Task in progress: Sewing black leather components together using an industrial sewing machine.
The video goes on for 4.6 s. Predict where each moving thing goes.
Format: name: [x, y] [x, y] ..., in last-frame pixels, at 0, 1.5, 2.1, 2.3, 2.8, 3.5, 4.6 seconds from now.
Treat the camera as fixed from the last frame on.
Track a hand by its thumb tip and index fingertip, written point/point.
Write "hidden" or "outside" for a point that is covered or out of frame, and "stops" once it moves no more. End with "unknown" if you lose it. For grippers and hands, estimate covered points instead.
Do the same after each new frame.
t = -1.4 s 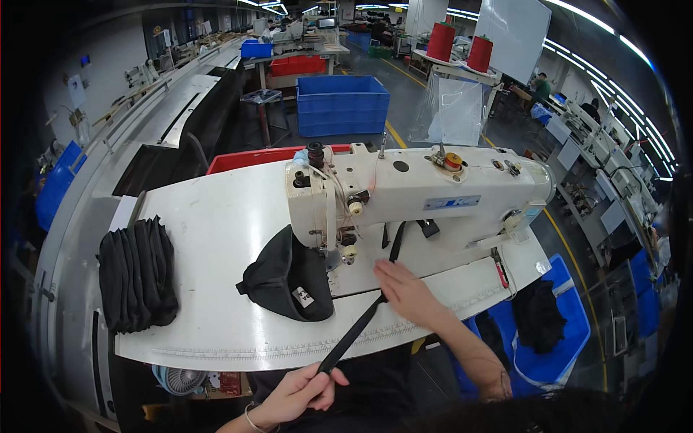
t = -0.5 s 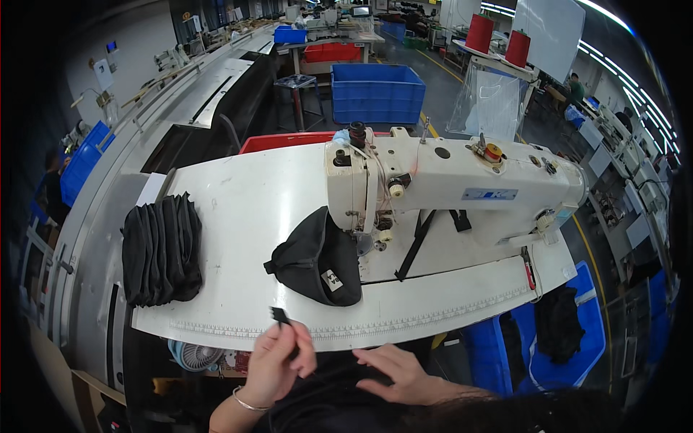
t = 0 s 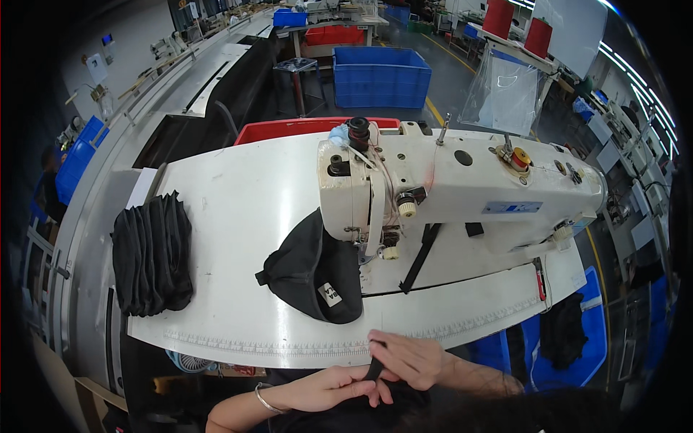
black binding strip: [375, 367] [367, 312] hidden hidden hidden hidden [359, 319]
left hand: [374, 380]/[389, 387] [345, 282]/[351, 264] [325, 305]/[339, 278] [326, 299]/[339, 279] [325, 295]/[341, 277] [323, 313]/[341, 284] [334, 304]/[347, 286]
right hand: [382, 356]/[377, 336] [384, 308]/[379, 299] [376, 313]/[365, 305] [374, 315]/[367, 307] [365, 315]/[365, 308] [364, 316]/[367, 310] [377, 312]/[371, 303]

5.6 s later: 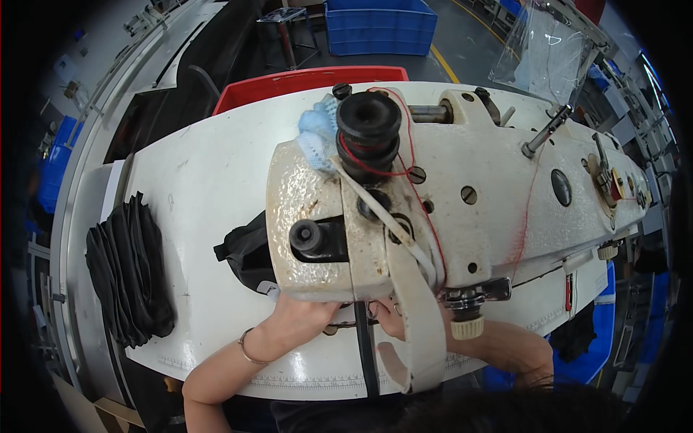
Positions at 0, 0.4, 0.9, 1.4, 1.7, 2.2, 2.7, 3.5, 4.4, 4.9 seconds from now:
black leather pouch with white label: [249, 255] [249, 255] [278, 278] [263, 284] [260, 282] [268, 314] [259, 314] [326, 309] [304, 294] [320, 341]
left hand: [331, 302]/[345, 285] [334, 326]/[341, 304] [333, 324]/[339, 313] [321, 320]/[337, 298] [318, 318]/[342, 300] [339, 343]/[350, 323] [335, 337]/[351, 321] [323, 390]/[318, 387] [285, 352]/[300, 344] [337, 397]/[355, 382]
right hand: [374, 315]/[355, 299] [394, 303]/[393, 298] [382, 320]/[372, 309] [384, 322]/[379, 310] [374, 318]/[365, 312] [387, 350]/[378, 331] [382, 345]/[371, 324] [347, 410]/[338, 389] [395, 400]/[385, 389] [389, 406]/[380, 393]

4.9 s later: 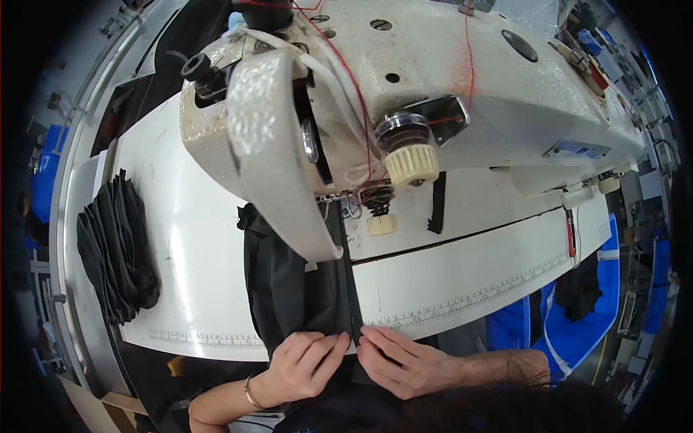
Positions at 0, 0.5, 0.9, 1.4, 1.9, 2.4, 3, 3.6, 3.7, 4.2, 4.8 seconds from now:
black binding strip: [353, 303] [352, 298] [353, 298] [371, 310] [389, 321] [389, 315] [395, 310] [396, 295] [397, 293] [384, 308] [366, 330]
black leather pouch with white label: [298, 287] [297, 289] [300, 292] [275, 276] hidden hidden hidden [240, 120] [240, 117] [266, 258] [231, 279]
left hand: [326, 355]/[343, 336] [339, 350]/[347, 337] [340, 350]/[351, 334] [334, 346]/[351, 322] [315, 278]/[330, 261] [310, 270]/[321, 246] [306, 267]/[326, 243] [308, 238]/[316, 226] [305, 229]/[311, 221] [301, 317]/[307, 303] [311, 270]/[296, 223]

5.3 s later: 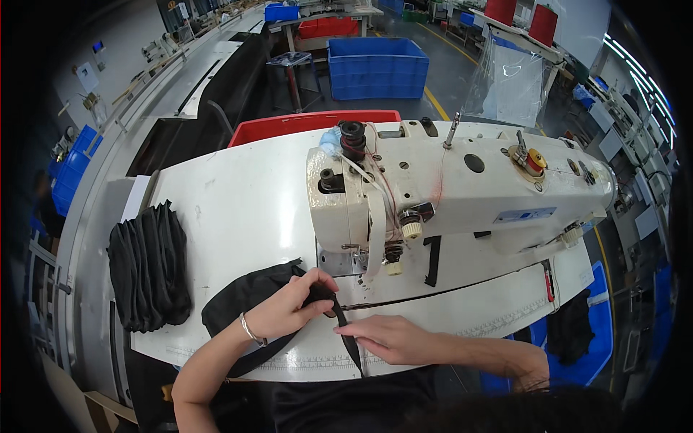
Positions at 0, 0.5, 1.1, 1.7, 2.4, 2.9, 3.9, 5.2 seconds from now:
black binding strip: [346, 333] [345, 342] [351, 344] [371, 356] [368, 339] [368, 337] [367, 339] [368, 343]
black leather pouch with white label: [258, 305] [259, 268] [254, 266] [294, 269] [282, 269] [268, 254] [271, 276] [277, 273]
left hand: [331, 306]/[331, 293] [333, 248]/[341, 226] [323, 266]/[333, 238] [245, 299]/[268, 287] [261, 278]/[267, 262] [280, 299]/[279, 287] [287, 302]/[281, 291] [304, 296]/[305, 283]
right hand: [361, 340]/[348, 329] [372, 312]/[358, 298] [378, 324]/[363, 311] [316, 315]/[311, 298] [310, 294]/[311, 288] [325, 291]/[316, 284] [325, 285]/[312, 273] [344, 294]/[331, 276]

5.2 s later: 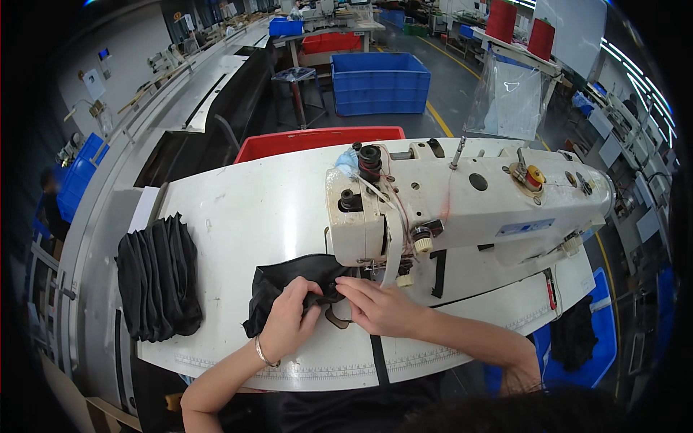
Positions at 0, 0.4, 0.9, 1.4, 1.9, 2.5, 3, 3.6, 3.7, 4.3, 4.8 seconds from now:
black binding strip: [378, 352] [377, 351] [369, 317] [367, 336] [366, 354] [367, 360] [369, 348] stops
black leather pouch with white label: [290, 286] [288, 285] [289, 289] [266, 288] [267, 323] [265, 332] [279, 324] [272, 312] [263, 304] [278, 292] [277, 292]
left hand: [316, 308]/[317, 295] [323, 306]/[328, 293] [338, 302]/[347, 282] [330, 308]/[340, 292] [337, 315]/[342, 298] [336, 323]/[340, 316] [352, 337]/[349, 322] [342, 318]/[352, 304] [339, 313]/[350, 300] [347, 314]/[357, 301] [347, 313]/[358, 300]
right hand: [354, 305]/[342, 289] [359, 302]/[347, 290] [386, 388]/[367, 358] [389, 330]/[386, 327] [385, 337]/[391, 334] [384, 334]/[388, 331] [384, 328]/[384, 324] [378, 326]/[366, 320] [378, 330]/[366, 322] [391, 331]/[389, 326] [390, 326]/[380, 318]

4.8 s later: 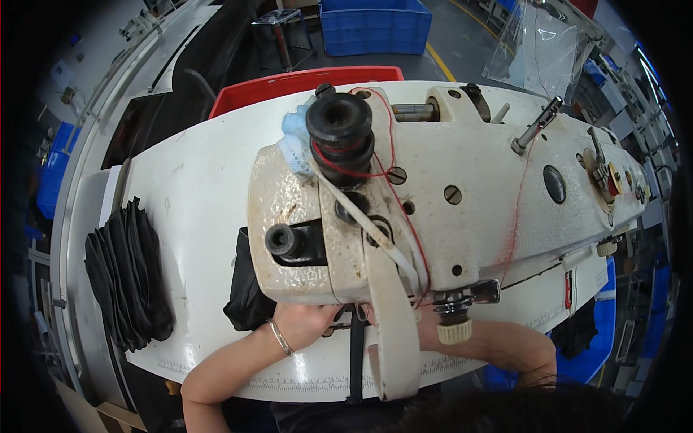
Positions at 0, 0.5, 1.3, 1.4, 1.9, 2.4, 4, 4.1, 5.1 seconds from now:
black binding strip: [356, 349] [357, 341] [328, 351] [324, 349] [356, 355] hidden [362, 342] [363, 344] hidden
black leather pouch with white label: [248, 287] [253, 277] [265, 278] [267, 277] [237, 279] [254, 326] [307, 326] [306, 326] [299, 318]
left hand: [333, 307]/[346, 292] [332, 298]/[342, 285] [340, 315]/[338, 304] [333, 315]/[337, 302] [309, 303]/[327, 288] [331, 339]/[344, 323] [336, 394]/[345, 382] [341, 393]/[349, 379] [338, 372]/[348, 356]
right hand: [384, 324]/[373, 316] [378, 316]/[358, 303] [374, 318]/[362, 309] [368, 313]/[359, 301] [381, 330]/[371, 320] [383, 345]/[367, 330] [388, 384]/[379, 374] [389, 385]/[379, 374] [391, 369]/[379, 353]

